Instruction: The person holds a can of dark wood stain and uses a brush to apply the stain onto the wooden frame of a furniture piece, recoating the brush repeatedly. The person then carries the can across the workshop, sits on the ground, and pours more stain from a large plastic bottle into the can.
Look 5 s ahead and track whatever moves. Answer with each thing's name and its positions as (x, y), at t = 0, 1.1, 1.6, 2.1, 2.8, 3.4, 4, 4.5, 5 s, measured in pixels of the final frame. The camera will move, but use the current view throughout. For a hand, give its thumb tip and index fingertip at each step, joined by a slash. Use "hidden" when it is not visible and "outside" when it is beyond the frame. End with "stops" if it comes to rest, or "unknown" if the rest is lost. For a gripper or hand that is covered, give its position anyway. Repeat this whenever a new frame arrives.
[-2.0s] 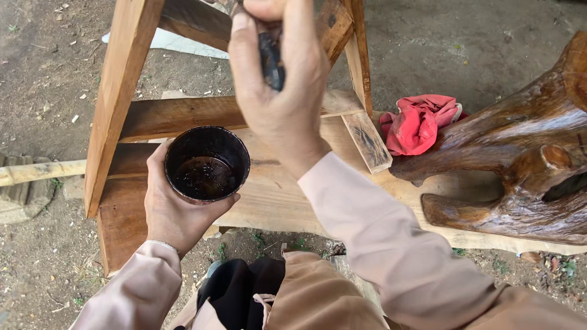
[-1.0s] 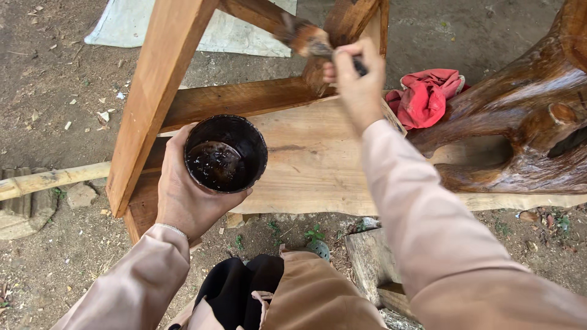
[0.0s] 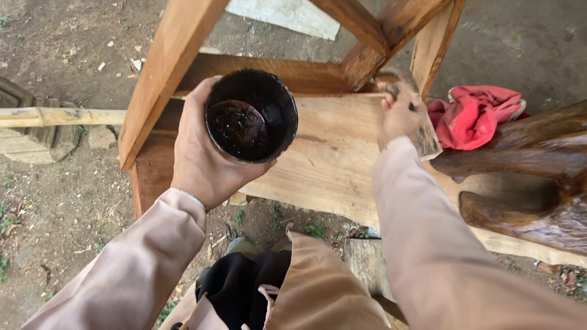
red can of dark wood stain: (250, 116) (311, 113) (312, 114) (301, 120) (298, 120) (278, 134) (298, 129) (264, 131) (235, 140)
paintbrush with dark handle: (393, 92) (377, 110) (378, 104) (401, 90) (411, 103) (383, 100) (356, 88) (371, 100) (318, 112)
left hand: (273, 156)/(217, 79) (329, 150)/(289, 76) (331, 152)/(289, 76) (310, 152)/(280, 82) (313, 154)/(274, 90) (292, 166)/(255, 107) (312, 160)/(271, 99) (283, 161)/(236, 101) (253, 171)/(209, 107)
right hand: (405, 86)/(403, 86) (390, 107)/(386, 110) (388, 104)/(384, 109) (430, 86)/(430, 91) (424, 109)/(429, 110) (376, 114)/(382, 110) (354, 82)/(363, 74) (370, 101)/(378, 99) (334, 120)/(334, 122)

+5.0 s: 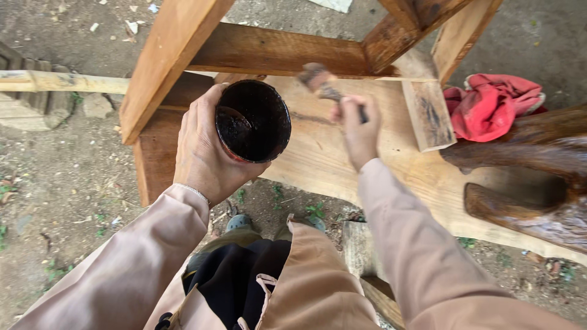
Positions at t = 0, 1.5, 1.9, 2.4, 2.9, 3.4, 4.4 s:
red can of dark wood stain: (252, 122) (344, 116) (359, 123) (387, 118) (408, 105) (403, 104) (388, 104)
paintbrush with dark handle: (332, 93) (422, 66) (407, 62) (409, 82) (404, 88) (395, 96) (427, 98)
left hand: (269, 155)/(228, 86) (352, 149)/(323, 83) (367, 153)/(346, 88) (389, 151)/(382, 80) (403, 139)/(406, 62) (397, 138)/(407, 65) (378, 134)/(393, 67)
right hand: (348, 103)/(348, 104) (437, 59)/(434, 63) (418, 54)/(415, 56) (427, 79)/(427, 83) (409, 89)/(412, 94) (402, 102)/(405, 105) (427, 95)/(434, 100)

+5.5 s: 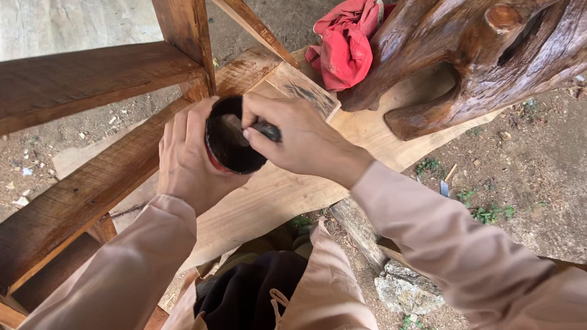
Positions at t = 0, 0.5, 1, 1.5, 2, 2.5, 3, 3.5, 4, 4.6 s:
red can of dark wood stain: (233, 137) (240, 125) (241, 128) (208, 147) (216, 140) (231, 137) (224, 132) (217, 128) stops
paintbrush with dark handle: (252, 128) (257, 115) (268, 123) (256, 68) (272, 64) (234, 84) (257, 87) (284, 69) (271, 90) (259, 62)
left hand: (249, 166)/(213, 99) (252, 154)/(220, 89) (256, 159)/(221, 102) (231, 174)/(182, 125) (235, 172)/(192, 116) (247, 170)/(210, 110) (241, 167)/(200, 106) (236, 162)/(193, 102) (233, 161)/(186, 100) (232, 162)/(190, 101)
right hand: (248, 132)/(255, 123) (258, 110)/(269, 111) (291, 106)/(286, 118) (251, 78)/(257, 65) (282, 55)/(279, 65) (243, 73)/(245, 80) (258, 69)/(259, 77) (295, 60)/(290, 66) (285, 76)/(286, 86) (272, 56)/(267, 55)

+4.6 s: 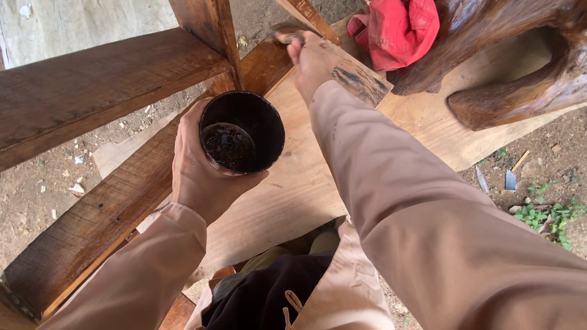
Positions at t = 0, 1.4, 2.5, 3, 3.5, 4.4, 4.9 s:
red can of dark wood stain: (241, 133) (230, 140) (277, 147) (284, 153) (295, 153) (241, 173) (253, 172)
paintbrush with dark handle: (293, 39) (331, 123) (304, 140) (300, 173) (305, 146) (277, 35) (292, 39)
left hand: (264, 171)/(211, 100) (260, 178)/(196, 107) (304, 191)/(245, 98) (308, 197)/(266, 102) (301, 186)/(281, 108) (260, 205)/(210, 145) (269, 205)/(220, 142)
right hand: (309, 29)/(302, 28) (379, 102)/(366, 113) (291, 165)/(292, 138) (287, 193)/(282, 173) (324, 123)/(310, 137) (275, 40)/(273, 27) (291, 43)/(297, 31)

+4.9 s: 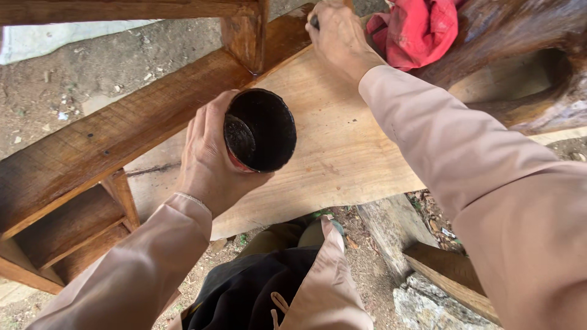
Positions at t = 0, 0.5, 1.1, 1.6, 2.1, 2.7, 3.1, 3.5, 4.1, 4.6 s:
red can of dark wood stain: (260, 131) (273, 105) (258, 104) (253, 139) (242, 112) (239, 103) (243, 106) (244, 104) (250, 96) (254, 97)
paintbrush with dark handle: (316, 20) (342, 32) (339, 37) (355, 33) (330, 73) (322, 78) (319, 73) (342, 29) (323, 48) (362, 46)
left hand: (269, 171)/(233, 91) (285, 148)/(246, 63) (270, 149)/(228, 61) (261, 182)/(229, 102) (253, 154)/(217, 69) (253, 149)/(215, 63) (255, 152)/(221, 66) (257, 148)/(221, 64) (263, 141)/(229, 54) (267, 140)/(233, 56)
right hand: (314, 24)/(321, 14) (333, 26)/(336, 23) (336, 38)/(338, 31) (363, 22)/(356, 29) (352, 75)/(345, 77) (351, 74)/(341, 78) (344, 72)/(334, 78) (354, 13)/(348, 33) (348, 29)/(342, 44) (384, 44)/(374, 49)

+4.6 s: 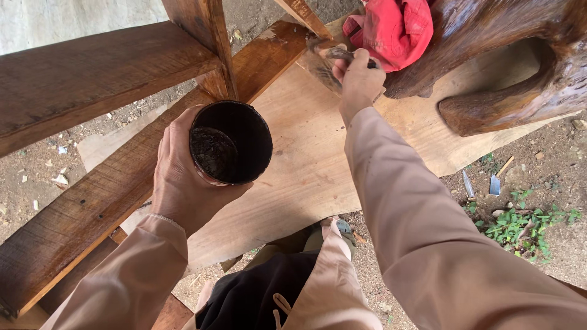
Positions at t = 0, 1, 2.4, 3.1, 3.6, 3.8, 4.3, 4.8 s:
red can of dark wood stain: (230, 143) (227, 143) (232, 144) (242, 149) (231, 153) (236, 153) (230, 165) (198, 202)
paintbrush with dark handle: (338, 54) (290, 37) (268, 52) (289, 45) (255, 59) (266, 52) (281, 90) (275, 107)
left hand: (250, 180)/(203, 109) (246, 179)/(199, 110) (251, 181)/(204, 108) (257, 189)/(214, 114) (250, 192)/(203, 118) (257, 189)/(206, 117) (252, 203)/(202, 131) (230, 233)/(149, 177)
right hand: (359, 50)/(350, 56) (303, 23)/(290, 31) (270, 62)/(273, 51) (278, 52)/(273, 34) (265, 70)/(247, 52) (262, 62)/(250, 41) (299, 73)/(292, 84) (285, 95)/(279, 107)

